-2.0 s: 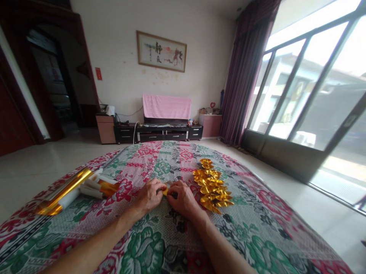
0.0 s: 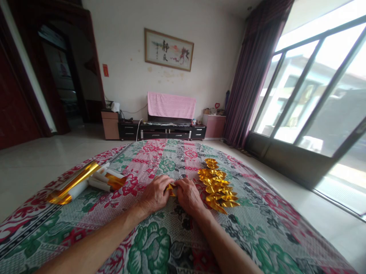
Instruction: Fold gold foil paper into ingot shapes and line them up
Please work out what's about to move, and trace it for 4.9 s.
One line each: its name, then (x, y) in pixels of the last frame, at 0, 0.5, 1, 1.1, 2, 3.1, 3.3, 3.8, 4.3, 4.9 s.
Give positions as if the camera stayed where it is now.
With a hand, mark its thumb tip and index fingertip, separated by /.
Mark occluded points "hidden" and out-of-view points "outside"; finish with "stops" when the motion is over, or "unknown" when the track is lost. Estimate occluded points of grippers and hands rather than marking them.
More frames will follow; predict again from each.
left hand: (168, 189)/(175, 182) (164, 184)/(171, 180) (166, 183)/(172, 182) (165, 184)/(172, 182) (164, 186)/(170, 180) (164, 190)/(169, 195) (167, 190)/(169, 194) (166, 187)/(171, 187) (166, 185)/(174, 181) (165, 184)/(171, 180)
right hand: (180, 187)/(173, 185) (177, 188)/(173, 187) (176, 188)/(173, 189) (176, 188)/(173, 190) (175, 188)/(172, 190) (177, 194)/(169, 194) (176, 194)/(170, 194) (175, 190)/(170, 189) (177, 191)/(173, 186) (177, 187)/(173, 186)

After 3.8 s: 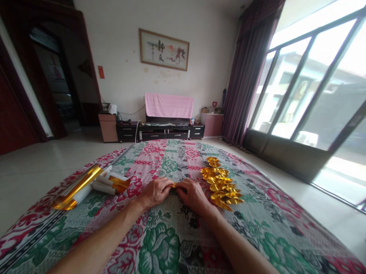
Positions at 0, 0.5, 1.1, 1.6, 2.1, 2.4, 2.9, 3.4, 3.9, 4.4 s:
left hand: (170, 187)/(176, 187) (171, 185)/(178, 181) (170, 184)/(175, 180) (169, 184)/(174, 178) (170, 183)/(172, 177) (170, 183)/(172, 178) (170, 182)/(174, 183) stops

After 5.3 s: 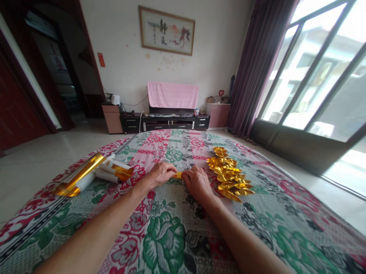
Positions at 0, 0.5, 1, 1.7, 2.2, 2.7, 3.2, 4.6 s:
right hand: (184, 174)/(183, 178) (188, 174)/(182, 176) (188, 178)/(183, 176) (191, 177)/(186, 177) (189, 175)/(187, 177) (185, 174)/(184, 176) (177, 172)/(184, 177) (184, 175)/(186, 176)

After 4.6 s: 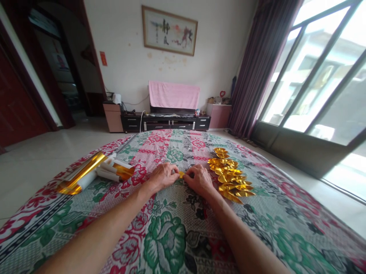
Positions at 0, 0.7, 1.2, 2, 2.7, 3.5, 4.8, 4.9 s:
left hand: (178, 175)/(178, 174) (177, 175)/(178, 173) (175, 170)/(178, 171) (173, 169)/(179, 164) (179, 170)/(181, 172) (179, 173)/(182, 169) (178, 170)/(182, 169) (178, 169)/(182, 169)
right hand: (185, 175)/(186, 176) (186, 176)/(186, 175) (187, 168)/(187, 167) (188, 167)/(187, 159) (186, 167)/(186, 160) (183, 167)/(181, 165) stops

